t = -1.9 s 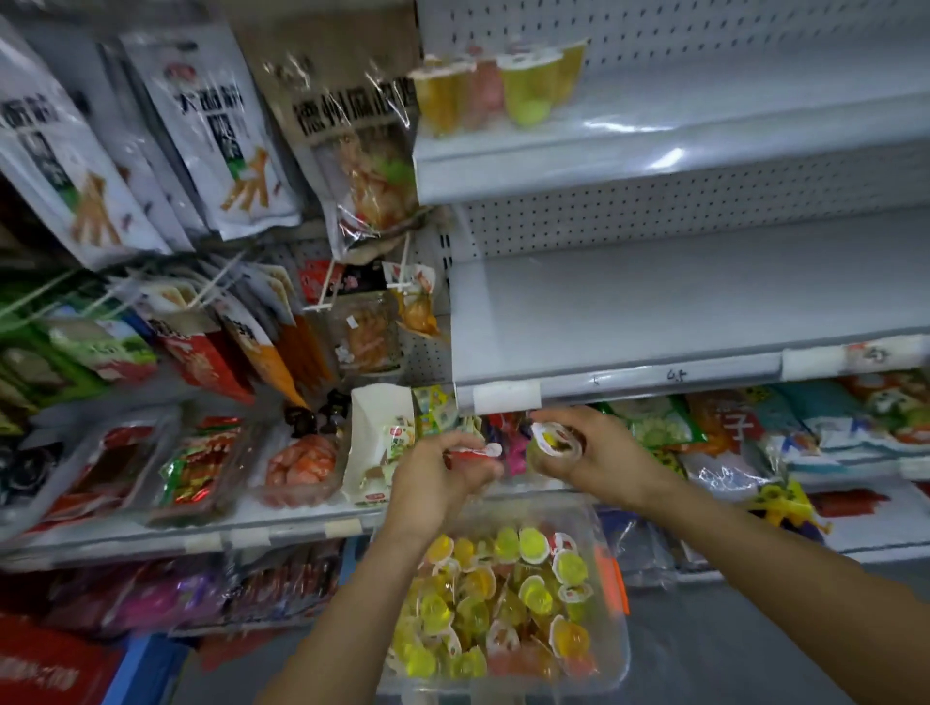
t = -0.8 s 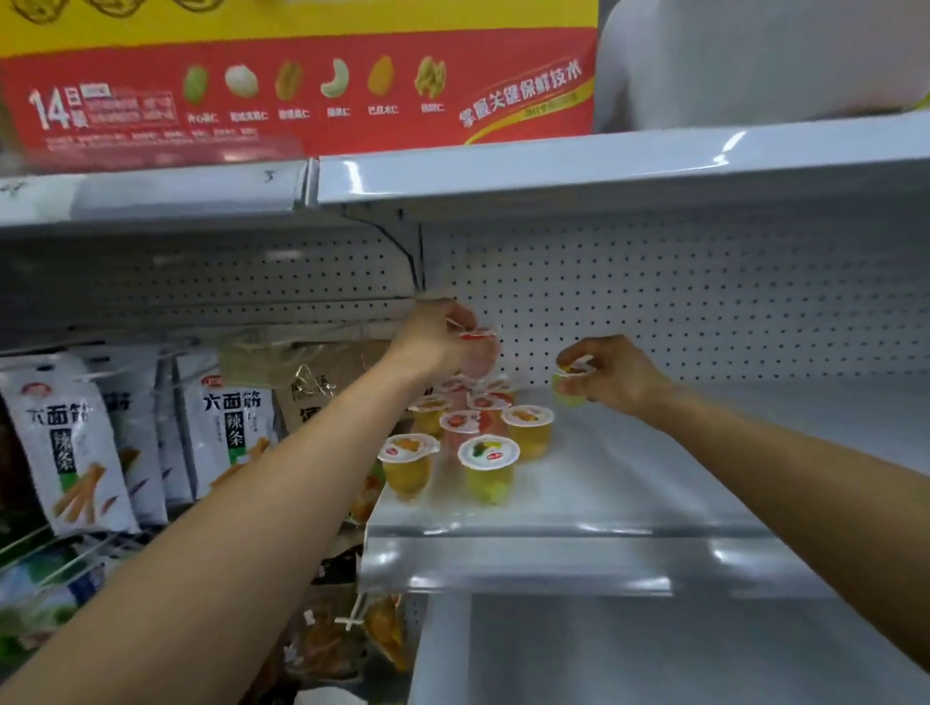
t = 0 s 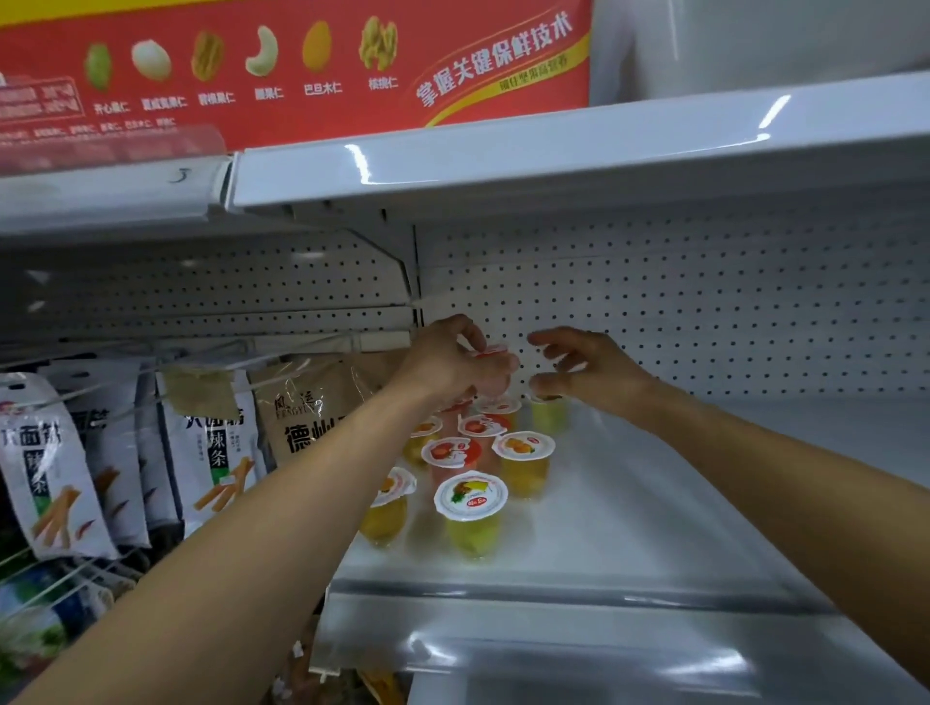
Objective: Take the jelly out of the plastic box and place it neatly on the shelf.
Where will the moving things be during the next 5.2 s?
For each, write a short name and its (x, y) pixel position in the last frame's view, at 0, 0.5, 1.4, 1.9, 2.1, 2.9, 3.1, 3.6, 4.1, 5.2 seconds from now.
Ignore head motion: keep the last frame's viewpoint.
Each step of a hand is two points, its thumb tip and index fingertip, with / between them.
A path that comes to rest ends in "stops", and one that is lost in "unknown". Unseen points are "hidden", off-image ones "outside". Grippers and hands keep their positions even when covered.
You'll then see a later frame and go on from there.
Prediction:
pink jelly cup: (494, 371) (545, 387) (559, 428) stops
green jelly cup: hidden hidden hidden hidden outside outside outside outside outside (552, 506)
green jelly cup: hidden hidden hidden hidden hidden hidden hidden outside outside (453, 470)
left hand: (523, 359)/(486, 349) (547, 370)/(549, 361) (485, 427)/(493, 425) (447, 494)/(447, 477) outside/(387, 665) outside outside outside outside (494, 453)/(458, 429)
right hand: (530, 386)/(528, 343) (541, 415)/(535, 373) (555, 454)/(549, 409) (579, 534)/(561, 486) outside/(504, 683) outside outside outside outside (527, 525)/(513, 478)

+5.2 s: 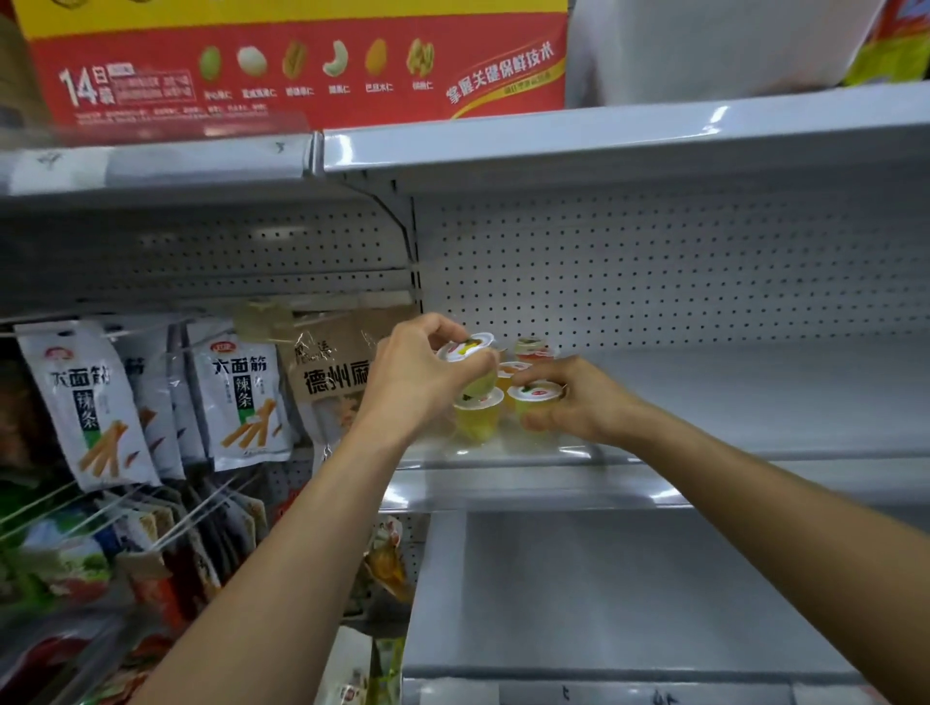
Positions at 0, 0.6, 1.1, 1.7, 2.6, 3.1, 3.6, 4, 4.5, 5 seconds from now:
green jelly cup: (471, 363) (554, 327) (569, 377) stops
orange jelly cup: outside outside outside outside outside outside outside outside (518, 699) (607, 406)
green jelly cup: hidden hidden hidden hidden hidden hidden hidden outside outside (496, 418)
left hand: (499, 353)/(471, 340) (573, 300)/(542, 309) (520, 349)/(502, 388) (518, 358)/(517, 352) outside outside outside outside outside/(457, 696) (534, 399)/(515, 396)
right hand: (518, 415)/(507, 385) (530, 344)/(531, 307) (557, 392)/(561, 360) (572, 380)/(565, 347) outside outside outside outside (502, 703)/(509, 653) (593, 403)/(600, 374)

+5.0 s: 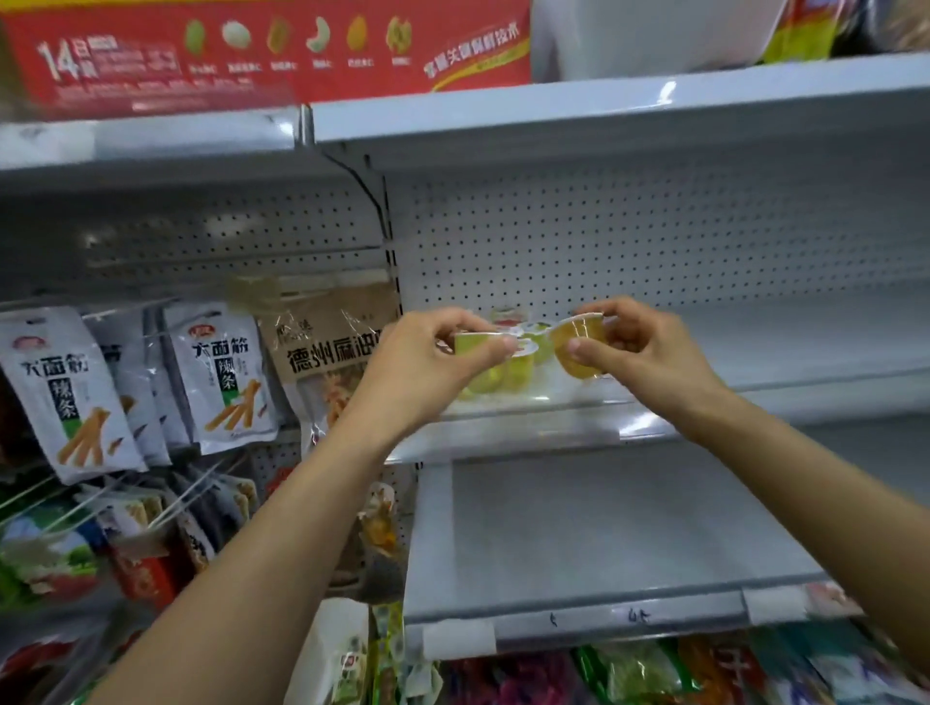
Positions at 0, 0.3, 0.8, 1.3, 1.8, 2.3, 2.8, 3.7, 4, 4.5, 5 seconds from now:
orange jelly cup: (580, 345) (587, 295) (545, 312) (554, 303) (554, 303) (554, 303) (554, 303) hidden hidden hidden hidden
green jelly cup: (487, 358) (496, 290) (495, 287) (514, 283) (572, 298) (564, 324) stops
left hand: (519, 338)/(501, 340) (522, 278)/(499, 270) (510, 282)/(496, 267) (530, 272)/(506, 267) (569, 306)/(524, 308) (555, 326)/(535, 321) (562, 320)/(544, 309) outside outside outside outside
right hand: (567, 344)/(572, 320) (574, 298)/(582, 278) (534, 323)/(541, 305) (543, 286)/(532, 257) (558, 319)/(562, 288) (556, 342)/(555, 313) (573, 334)/(565, 300) outside/(485, 699) outside outside outside

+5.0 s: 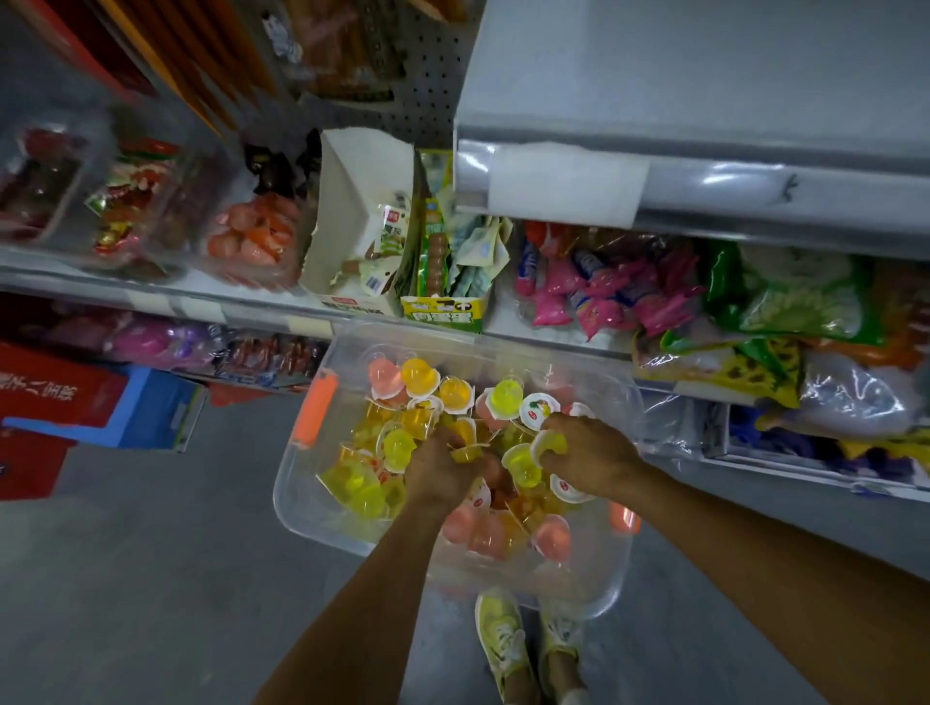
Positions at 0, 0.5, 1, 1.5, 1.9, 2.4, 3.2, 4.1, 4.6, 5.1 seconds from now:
green jelly cup: (548, 445) (623, 374) hidden hidden hidden hidden hidden hidden hidden hidden
green jelly cup: (462, 440) (481, 376) hidden hidden hidden hidden hidden hidden hidden hidden
left hand: (488, 460)/(467, 448) (510, 391)/(500, 340) unknown
right hand: (539, 453)/(541, 420) (599, 387)/(616, 336) unknown

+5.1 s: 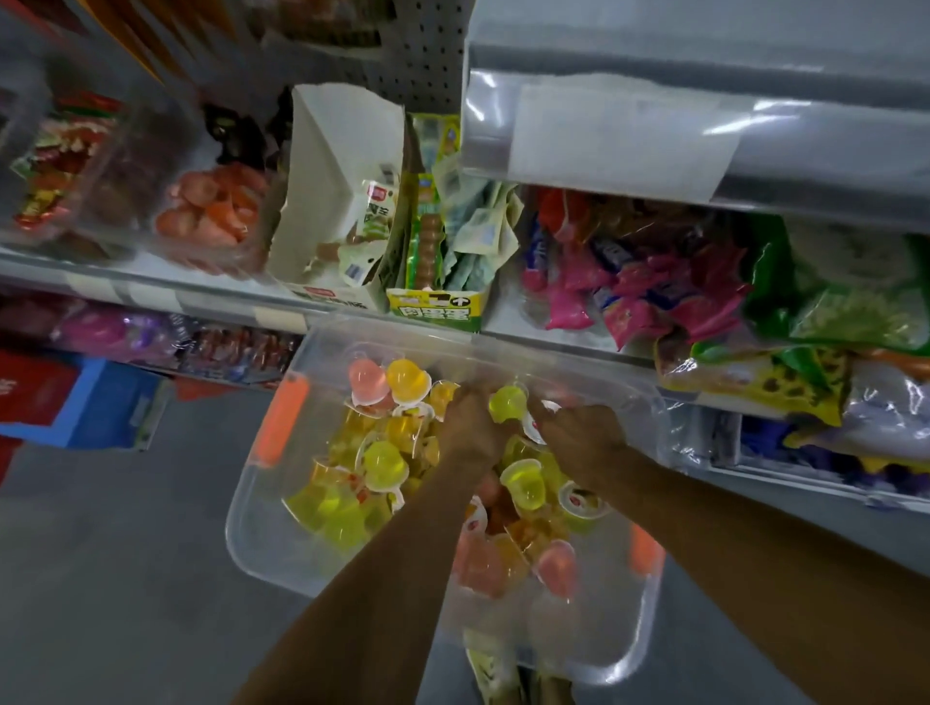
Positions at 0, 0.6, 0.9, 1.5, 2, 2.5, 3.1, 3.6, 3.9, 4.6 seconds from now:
green jelly cup: (533, 427) (555, 432) (626, 420) hidden hidden hidden hidden hidden hidden hidden
green jelly cup: (507, 404) (487, 415) (473, 421) hidden hidden hidden hidden hidden hidden hidden
left hand: (522, 427)/(506, 393) (508, 406)/(487, 415) (500, 434)/(451, 413) unknown
right hand: (582, 475)/(555, 425) (543, 449)/(570, 399) (601, 478)/(632, 399) unknown

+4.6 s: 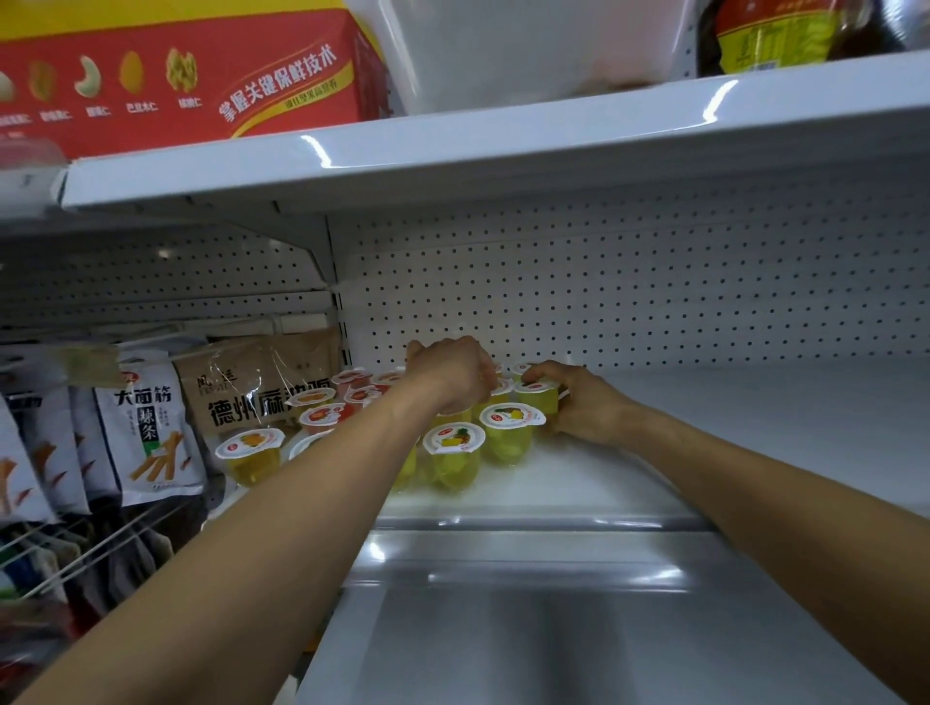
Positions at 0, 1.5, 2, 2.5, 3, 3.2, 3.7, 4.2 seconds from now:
green jelly cup: hidden hidden hidden outside outside outside outside (397, 507)
pink jelly cup: outside outside outside outside outside outside outside (559, 476)
left hand: (484, 381)/(492, 381) outside unknown
right hand: (535, 424)/(521, 390) outside outside outside outside outside outside (536, 454)/(539, 438)

